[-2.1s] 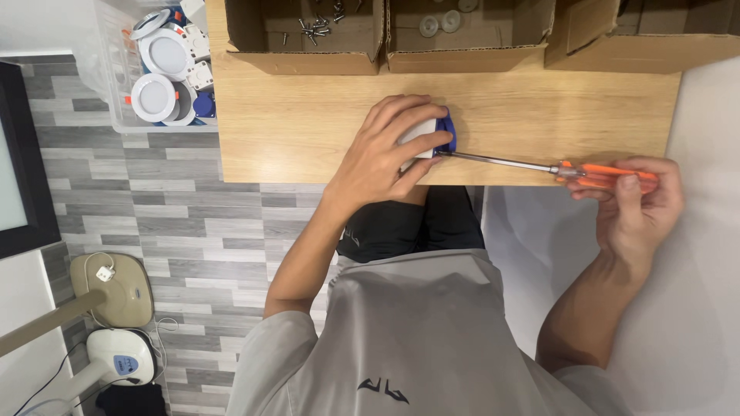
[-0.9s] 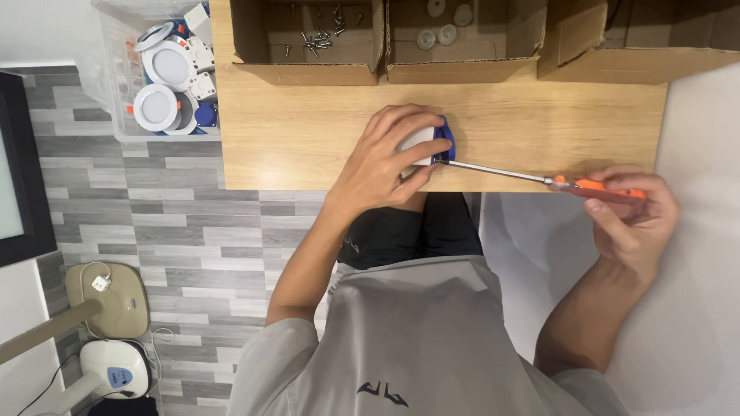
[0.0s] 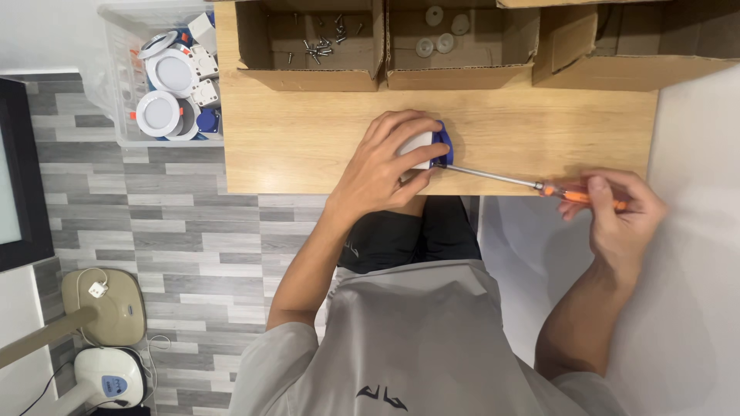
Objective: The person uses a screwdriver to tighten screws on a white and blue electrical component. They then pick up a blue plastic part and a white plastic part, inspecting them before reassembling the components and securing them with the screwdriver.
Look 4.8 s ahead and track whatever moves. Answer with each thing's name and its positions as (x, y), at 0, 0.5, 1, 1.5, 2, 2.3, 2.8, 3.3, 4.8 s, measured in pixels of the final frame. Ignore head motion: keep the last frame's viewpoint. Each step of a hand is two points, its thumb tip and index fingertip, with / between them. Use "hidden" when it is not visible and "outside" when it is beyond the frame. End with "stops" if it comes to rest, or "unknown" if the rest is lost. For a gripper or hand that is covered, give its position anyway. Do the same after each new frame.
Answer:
left hand: (438, 165)/(445, 151) (433, 164)/(443, 153) (430, 165)/(442, 152) (422, 167)/(440, 154) (426, 166)/(439, 155) (427, 164)/(440, 155) (426, 167)/(439, 157) (426, 165)/(439, 157) (433, 163)/(440, 158)
right hand: (594, 175)/(584, 177) (601, 174)/(585, 172) (575, 199)/(597, 186) (576, 196)/(596, 184) (582, 186)/(589, 178) (583, 201)/(601, 177) (577, 195)/(597, 182) (582, 182)/(590, 174) (591, 191)/(602, 181)

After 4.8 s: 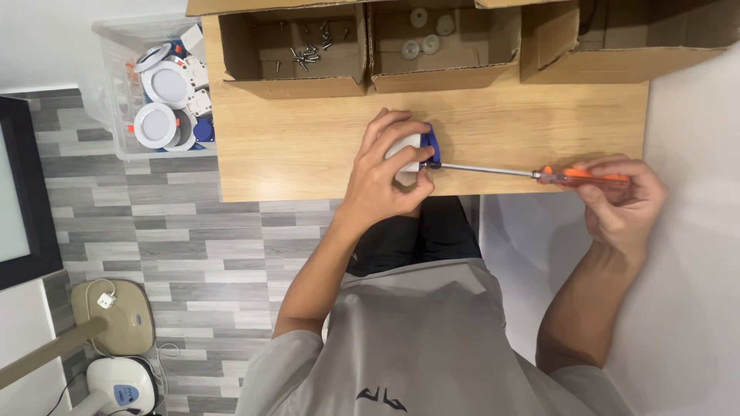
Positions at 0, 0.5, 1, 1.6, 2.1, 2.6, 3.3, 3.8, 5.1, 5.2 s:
orange-handled screwdriver: (534, 173) (535, 174) (540, 174) (539, 181) (551, 178) (544, 123) (513, 116) (516, 118) stops
blue socket with hinged lid: (431, 146) (432, 146) (432, 148) (433, 148) (430, 145) (430, 151) (429, 147) (428, 145) (632, 100) (686, 76)
white square socket housing: (405, 149) (406, 150) (406, 151) (405, 150) (407, 150) (402, 151) (412, 153) (412, 163) (422, 152) (422, 152)
small metal screw: hidden hidden hidden (426, 165) (435, 159) (340, 68) hidden hidden hidden hidden
thin black rubber gasket: hidden hidden hidden hidden hidden hidden hidden hidden (647, 84) (709, 60)
left hand: (422, 165)/(428, 160) (421, 166)/(429, 159) (422, 166)/(430, 159) (427, 165)/(431, 158) (434, 160)/(432, 161) (342, 75)/(332, 72) (430, 177)/(433, 114) (441, 168)/(445, 116) (576, 137)/(629, 57) (625, 116)/(694, 33)
right hand: (584, 186)/(595, 175) (588, 168)/(587, 169) (594, 183)/(607, 174) (590, 187)/(597, 178) (608, 191)/(612, 181) (596, 124)/(601, 126) (534, 131)/(549, 116) (534, 132)/(549, 116) (677, 97)/(666, 66) outside

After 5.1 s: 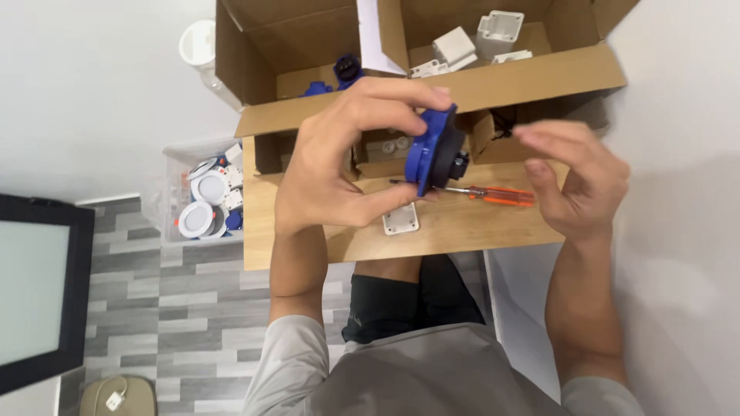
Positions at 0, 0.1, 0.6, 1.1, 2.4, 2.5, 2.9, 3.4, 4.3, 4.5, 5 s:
orange-handled screwdriver: (465, 191) (465, 191) (465, 191) (465, 191) (481, 82) (430, 30) (364, 72) (402, 67) (407, 73) (410, 66) (415, 84)
blue socket with hinged lid: (435, 150) (452, 138) (467, 113) (336, 67) (188, 85) (192, 77) (185, 61) (235, 54) (265, 57) (248, 52) (258, 57)
thin black rubber gasket: (441, 143) (461, 131) (491, 98) (555, 92) hidden hidden hidden hidden hidden hidden hidden
left hand: (425, 172)/(420, 132) (442, 159)/(444, 122) (459, 129)/(467, 96) (372, 103)/(293, 19) (131, 89)/(186, 58) (132, 78)/(186, 51) (124, 51)/(199, 38) (196, 38)/(253, 29) (241, 34)/(281, 31) (214, 28)/(259, 24) (228, 33)/(272, 29)
right hand: (533, 157)/(525, 140) (536, 138)/(528, 107) (527, 75)/(513, 92) (605, 89)/(605, 91) (512, 90)/(497, 69) (468, 35)/(447, 9) (404, 61)/(385, 74) (443, 63)/(416, 65) (455, 52)/(414, 76) (474, 48)/(420, 66) (466, 63)/(421, 88)

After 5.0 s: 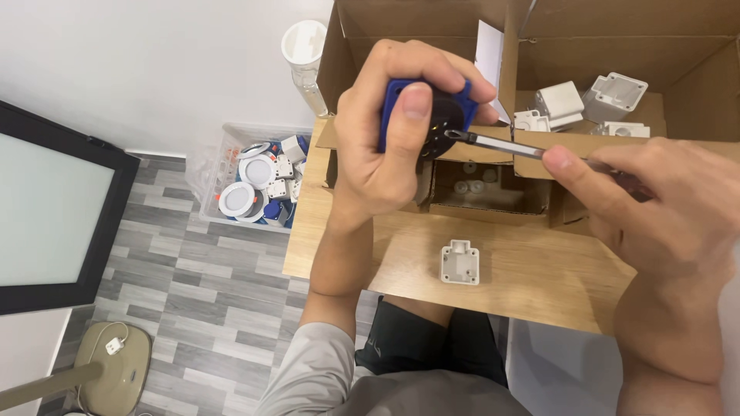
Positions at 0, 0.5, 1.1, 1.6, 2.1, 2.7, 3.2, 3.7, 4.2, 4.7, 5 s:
orange-handled screwdriver: (555, 157) (557, 157) (517, 162) (531, 169) (533, 172) (525, 171) (567, 176) outside outside outside (728, 229)
blue socket with hinged lid: (437, 118) (442, 117) (429, 119) (418, 122) (424, 123) (425, 128) (410, 110) (409, 102) (510, 152) (545, 154) (532, 133)
left hand: (418, 89)/(454, 87) (423, 78)/(456, 90) (414, 93)/(444, 93) (387, 92)/(429, 90) (400, 91)/(436, 91) (389, 88)/(429, 92) (367, 87)/(405, 79) (388, 136)/(390, 51) (536, 217)/(518, 82) (574, 205)/(589, 97) (522, 183)/(585, 42)
right hand: (605, 140)/(548, 156) (605, 137)/(543, 152) (561, 148)/(518, 157) (598, 151)/(528, 165) (571, 148)/(518, 168) (553, 158)/(501, 171) (562, 149)/(539, 157) outside outside (616, 178)/(645, 119) (543, 204)/(613, 121)

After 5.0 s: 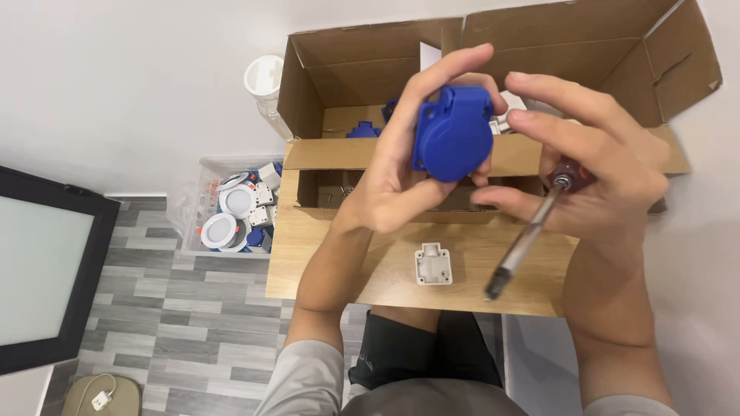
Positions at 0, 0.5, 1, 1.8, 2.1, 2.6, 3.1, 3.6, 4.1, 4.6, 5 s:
orange-handled screwdriver: (558, 188) (538, 177) (566, 174) (600, 179) (621, 159) (533, 196) (527, 195) (540, 193) (542, 179) (526, 182) (557, 160)
blue socket with hinged lid: (453, 134) (466, 131) (477, 142) (475, 150) (474, 153) (461, 157) (461, 148) (464, 155) (462, 149) (455, 134) (453, 114)
left hand: (454, 179)/(481, 55) (453, 138)/(497, 62) (437, 117)/(510, 84) (445, 119)/(520, 99) (445, 112)/(530, 105) (438, 123)/(517, 88) (442, 134)/(508, 78) (429, 116)/(508, 92) (420, 102)/(503, 93) (437, 117)/(497, 62) (482, 146)/(465, 44)
right hand: (477, 196)/(520, 118) (457, 149)/(493, 116) (514, 184)/(508, 121) (568, 175)/(517, 123) (578, 154)/(522, 154) (450, 189)/(490, 140) (454, 170)/(485, 138) (461, 201)/(491, 133) (467, 204)/(490, 129) (444, 164)/(473, 128) (513, 137)/(508, 85)

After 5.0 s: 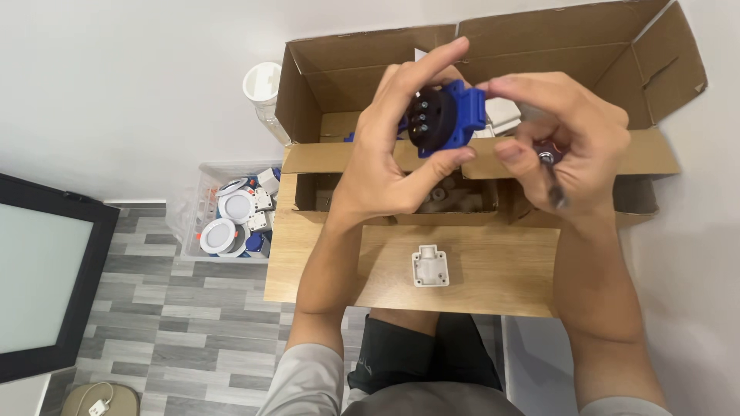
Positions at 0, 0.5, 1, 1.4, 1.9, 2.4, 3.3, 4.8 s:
orange-handled screwdriver: (548, 162) (555, 149) (578, 162) (532, 147) (553, 153) (615, 145) (544, 176) (553, 137)
blue socket with hinged lid: (446, 118) (464, 113) (472, 107) (464, 99) (478, 107) (481, 136) (474, 126) (464, 115)
left hand: (474, 148)/(456, 50) (488, 153)/(461, 57) (475, 142)/(458, 70) (475, 128)/(454, 86) (453, 144)/(459, 51) (447, 152)/(480, 98) (439, 139)/(468, 82) (486, 157)/(468, 64)
right hand: (505, 139)/(499, 89) (495, 118)/(507, 85) (508, 133)/(527, 68) (456, 155)/(506, 55) (471, 140)/(516, 63) (596, 160)/(524, 99) (467, 158)/(512, 110) (500, 105)/(508, 84)

